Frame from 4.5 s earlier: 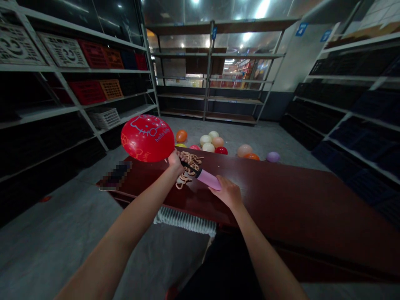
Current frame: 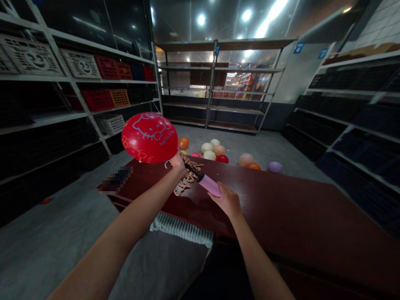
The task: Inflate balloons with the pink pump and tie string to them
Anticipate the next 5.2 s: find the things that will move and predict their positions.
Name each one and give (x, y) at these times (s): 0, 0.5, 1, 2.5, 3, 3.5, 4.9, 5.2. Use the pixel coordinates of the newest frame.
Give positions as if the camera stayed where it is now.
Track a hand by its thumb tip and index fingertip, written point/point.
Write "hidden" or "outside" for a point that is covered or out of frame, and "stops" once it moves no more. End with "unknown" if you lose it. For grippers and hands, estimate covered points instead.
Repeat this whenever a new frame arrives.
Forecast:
red Hello Kitty balloon: hidden (168, 141) (149, 142) (141, 143) (150, 144) (159, 144) (158, 138) (158, 140)

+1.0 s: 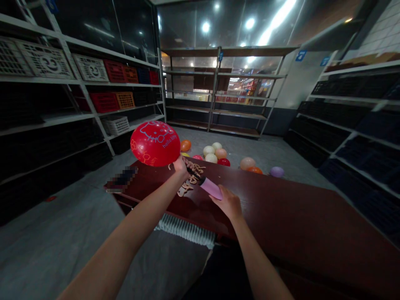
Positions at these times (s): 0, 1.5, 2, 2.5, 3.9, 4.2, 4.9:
red Hello Kitty balloon: (155, 143) (148, 145) (156, 145) (164, 145) (164, 140) (163, 142) (163, 146)

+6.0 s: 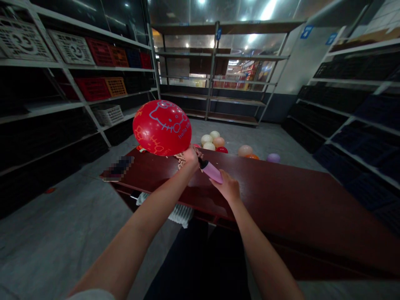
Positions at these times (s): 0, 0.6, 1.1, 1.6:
red Hello Kitty balloon: (162, 127) (127, 114) (163, 124) (140, 126)
left hand: (195, 143)/(194, 151) (164, 130)/(165, 138) (196, 143)/(196, 151) (176, 139)/(174, 146)

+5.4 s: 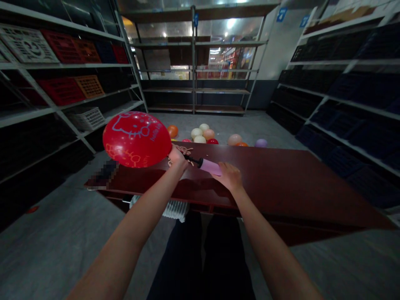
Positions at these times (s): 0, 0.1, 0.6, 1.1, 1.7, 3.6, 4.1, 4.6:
red Hello Kitty balloon: (137, 139) (130, 141) (117, 133) (149, 132) (107, 130) (141, 133) (117, 130) (127, 119)
pink hand pump: (209, 167) (209, 168) (212, 165) (211, 164) (207, 167) (204, 164) (200, 166) (204, 162)
left hand: (178, 141)/(178, 150) (168, 143)/(170, 150) (160, 135)/(163, 142) (187, 139)/(190, 149) (153, 137)/(154, 143) (178, 139)/(181, 150) (160, 138)/(159, 143) (164, 130)/(166, 137)
right hand: (213, 171)/(219, 167) (213, 172)/(219, 168) (214, 171)/(219, 168) (212, 171)/(219, 167) (211, 174)/(214, 165) (207, 169)/(211, 163) stops

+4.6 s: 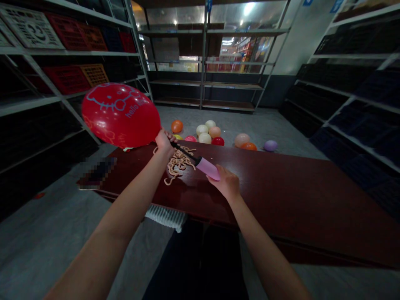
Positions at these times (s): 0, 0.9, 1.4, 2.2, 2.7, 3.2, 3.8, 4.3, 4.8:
red Hello Kitty balloon: (121, 115) (88, 121) (143, 94) (102, 113) (127, 107) (132, 123) (76, 124) (135, 122) (101, 141)
pink hand pump: (207, 167) (201, 174) (210, 166) (200, 174) (206, 167) (203, 171) (200, 173) (207, 169) (199, 176)
left hand: (165, 128)/(166, 136) (150, 135)/(147, 141) (184, 126)/(183, 133) (155, 135)/(152, 140) (174, 128)/(173, 137) (175, 138)/(175, 149) (142, 133)/(143, 139) (181, 137)/(183, 147) (150, 143)/(149, 150)

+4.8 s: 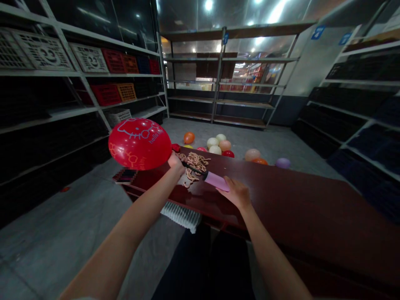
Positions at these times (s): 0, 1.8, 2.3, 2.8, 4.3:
red Hello Kitty balloon: (140, 144) hidden (235, 136) (227, 133) (238, 133)
pink hand pump: (215, 180) (224, 193) stops
right hand: (219, 186)/(224, 178) (209, 190)/(209, 181) (220, 167)/(213, 154) (225, 160)/(221, 158) (233, 152)/(231, 152)

